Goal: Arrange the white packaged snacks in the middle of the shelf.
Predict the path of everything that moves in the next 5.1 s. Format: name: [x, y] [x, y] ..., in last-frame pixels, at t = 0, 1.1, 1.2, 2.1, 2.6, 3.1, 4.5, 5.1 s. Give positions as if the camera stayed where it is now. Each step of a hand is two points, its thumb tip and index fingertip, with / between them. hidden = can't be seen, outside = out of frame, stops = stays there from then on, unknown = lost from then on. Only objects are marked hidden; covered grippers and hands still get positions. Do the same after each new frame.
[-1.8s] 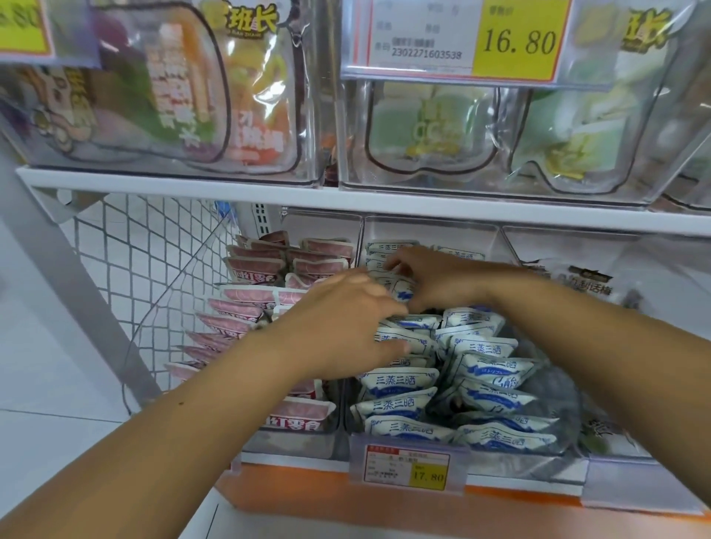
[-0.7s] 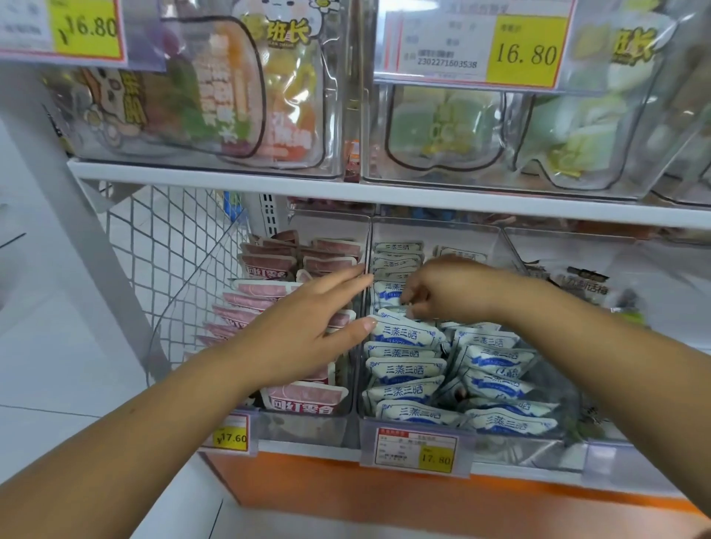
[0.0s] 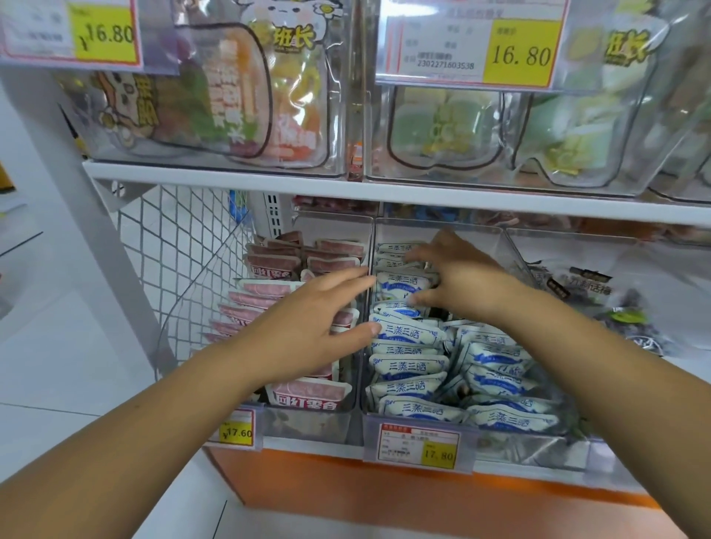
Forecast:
white and blue snack packet: [400, 289] [417, 301] [417, 300] [416, 304] [413, 310] [416, 314] stops
left hand: [382, 326]/[384, 270] [399, 312]/[404, 301] [395, 311]/[400, 301] [391, 314]/[405, 307] [398, 306]/[399, 301] [405, 313]/[402, 302] [393, 372]/[385, 357] [483, 416]/[482, 383]
right hand: [408, 295]/[403, 262] [423, 315]/[421, 317] [425, 303]/[430, 312] [416, 295]/[415, 290] [419, 327]/[424, 322] [430, 326]/[436, 323] [420, 398]/[412, 392] [511, 418]/[490, 392]

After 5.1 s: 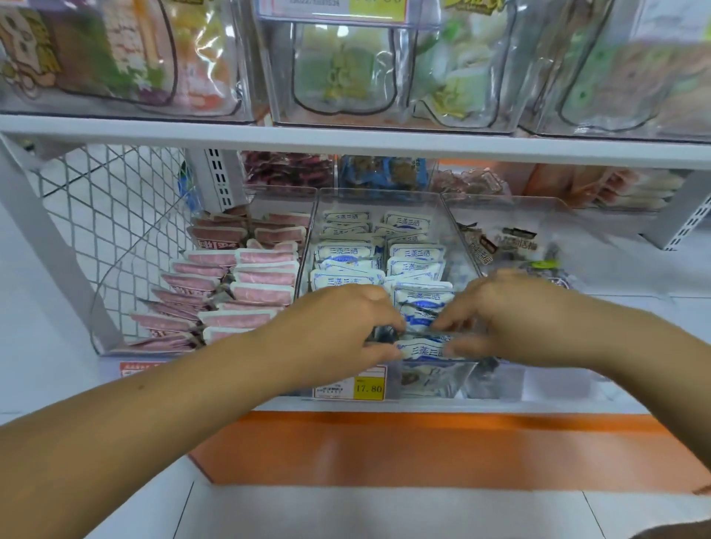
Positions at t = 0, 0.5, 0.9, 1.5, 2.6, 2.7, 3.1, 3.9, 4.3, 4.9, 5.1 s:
white and blue snack packet: [421, 321] [421, 321] [431, 310] [421, 302] [420, 277] stops
white and blue snack packet: [407, 221] [407, 221] [407, 221] [407, 221] [407, 221] [407, 221] [407, 221] hidden hidden [383, 210] [400, 217]
left hand: [407, 348]/[411, 324] [417, 343]/[410, 315] [404, 310]/[408, 297] [409, 316]/[417, 311] [411, 312]/[415, 272] [412, 311]/[415, 271] [410, 313]/[414, 270] [385, 315]/[386, 264] [384, 300]/[369, 245] [413, 259]/[398, 230] [407, 261]/[398, 235]
right hand: [432, 348]/[417, 330] [432, 299]/[438, 298] [425, 296]/[405, 288] [432, 308]/[439, 308] [415, 255]/[415, 258] [415, 258]/[425, 261] [410, 248]/[403, 239] [375, 234]/[371, 234] [372, 240]/[379, 242] [392, 216]/[390, 211] [416, 217]/[404, 216]

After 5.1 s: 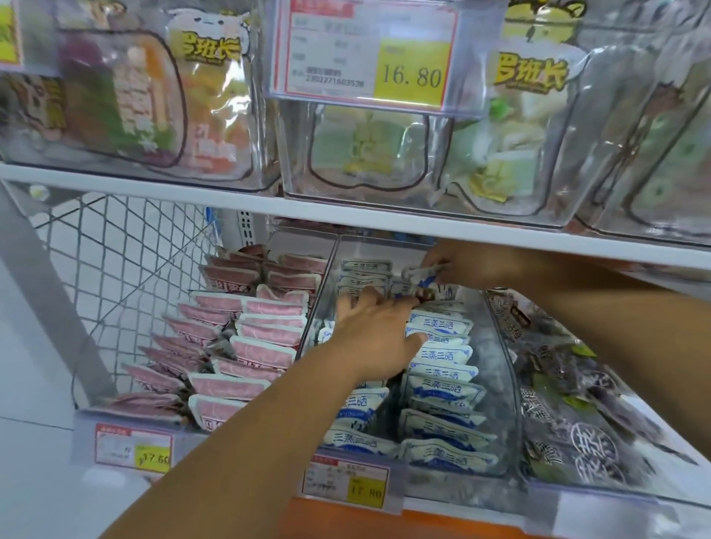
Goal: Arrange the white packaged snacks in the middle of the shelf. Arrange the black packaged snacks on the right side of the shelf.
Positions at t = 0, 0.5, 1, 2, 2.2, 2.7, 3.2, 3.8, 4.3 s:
white and blue snack packet: [423, 276] [427, 282] [420, 292] [421, 292] [431, 291] stops
left hand: [426, 329]/[419, 295] [428, 308]/[420, 312] [419, 308]/[419, 312] [420, 312]/[398, 279] [405, 353]/[384, 304] [394, 348]/[386, 303] [365, 388]/[381, 345] [332, 420]/[325, 409] [326, 422]/[325, 421]
right hand: [441, 275]/[427, 271] [427, 300]/[441, 295] [422, 307]/[412, 295] [426, 297]/[425, 295] [422, 298]/[413, 273] [409, 291]/[399, 280] [364, 294]/[361, 294] [403, 396]/[380, 353] [452, 429]/[453, 415]

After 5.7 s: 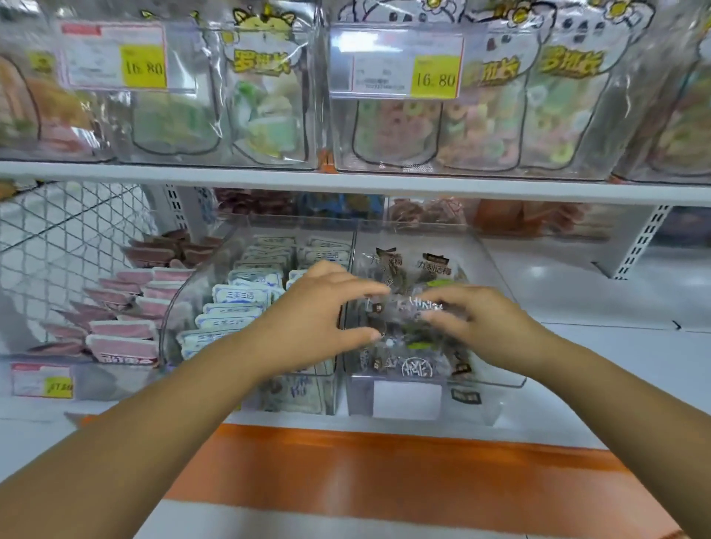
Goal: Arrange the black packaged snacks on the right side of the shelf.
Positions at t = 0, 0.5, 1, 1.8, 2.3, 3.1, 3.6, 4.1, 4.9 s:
black plum snack packet: [402, 311] [406, 294] [416, 285] [390, 293] [387, 291] [375, 292] [389, 295] [395, 344] [392, 338]
black plum snack packet: [409, 363] [409, 363] [409, 363] [409, 363] [424, 327] [390, 317] [373, 322] hidden hidden
black plum snack packet: hidden hidden hidden hidden hidden [434, 308] [461, 276] [436, 314] [424, 319]
left hand: [381, 333]/[393, 285] [392, 290]/[389, 286] [422, 298]/[402, 230] [391, 302]/[381, 270] [388, 296]/[375, 260] [395, 286]/[374, 269] [388, 285]/[378, 262] [398, 342]/[386, 294] [393, 325]/[386, 309]
right hand: [422, 312]/[407, 299] [429, 298]/[430, 260] [441, 296]/[417, 279] [443, 369]/[404, 333] [451, 312]/[433, 301] [413, 358]/[404, 280] [467, 279]/[458, 281] [441, 321]/[436, 286] [450, 347]/[419, 306]

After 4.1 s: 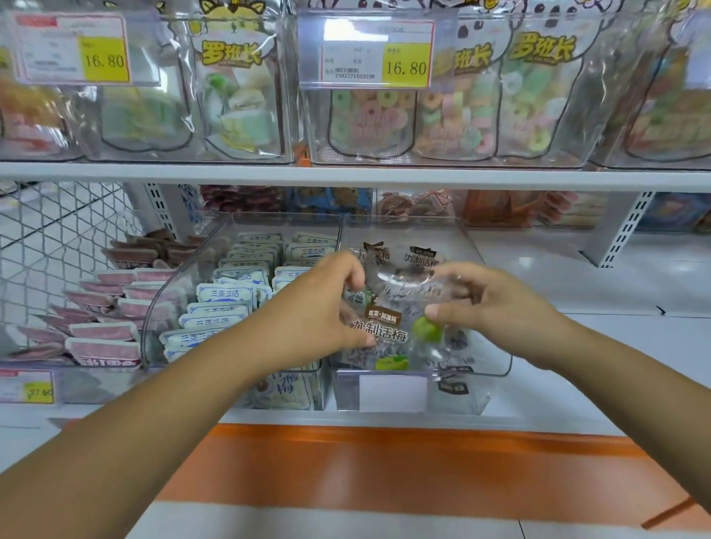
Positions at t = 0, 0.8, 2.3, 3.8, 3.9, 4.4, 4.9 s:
black plum snack packet: [379, 339] [379, 327] [366, 331] [358, 298] [361, 308] [374, 355] [383, 358]
black plum snack packet: [419, 308] [408, 313] [401, 324] [387, 280] [389, 285] hidden hidden
left hand: [381, 337]/[368, 289] [378, 320]/[370, 304] [371, 321]/[385, 302] [360, 288]/[367, 273] [362, 296]/[369, 285] [382, 357]/[368, 349] [378, 353]/[383, 354]
right hand: [424, 315]/[419, 280] [437, 341]/[405, 301] [403, 298]/[364, 295] [412, 364]/[371, 339] [413, 360]/[381, 335] [417, 358]/[374, 339] [392, 347]/[375, 338]

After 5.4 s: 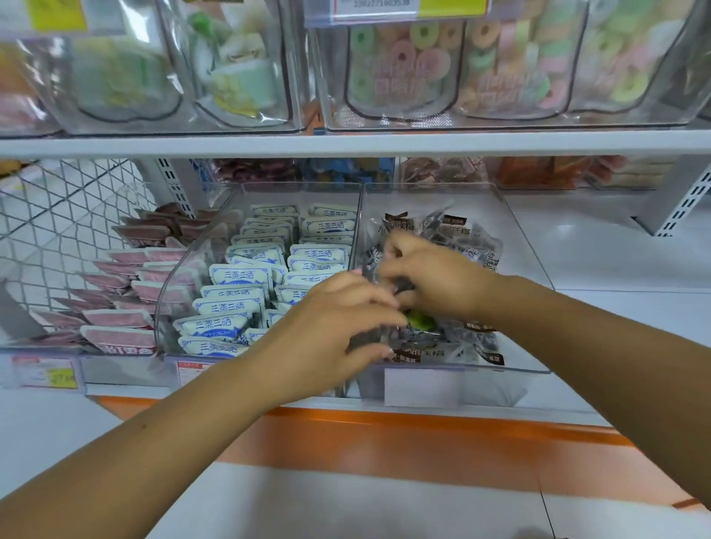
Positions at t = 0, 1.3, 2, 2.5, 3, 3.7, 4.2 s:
black plum snack packet: [418, 311] [500, 330] [514, 306] [517, 309] [488, 371] [487, 385] [487, 385]
black plum snack packet: hidden hidden hidden hidden [461, 315] [462, 330] [463, 316]
left hand: [397, 344]/[406, 315] [430, 352]/[449, 324] [470, 359]/[444, 330] [466, 346]/[473, 316] [457, 311]/[459, 286] [445, 371]/[453, 351] [451, 364]/[451, 351]
right hand: [389, 308]/[392, 294] [493, 321]/[499, 304] [517, 293]/[524, 273] [522, 299]/[529, 277] [476, 356]/[468, 363] [465, 349]/[438, 311] [486, 280]/[475, 274]

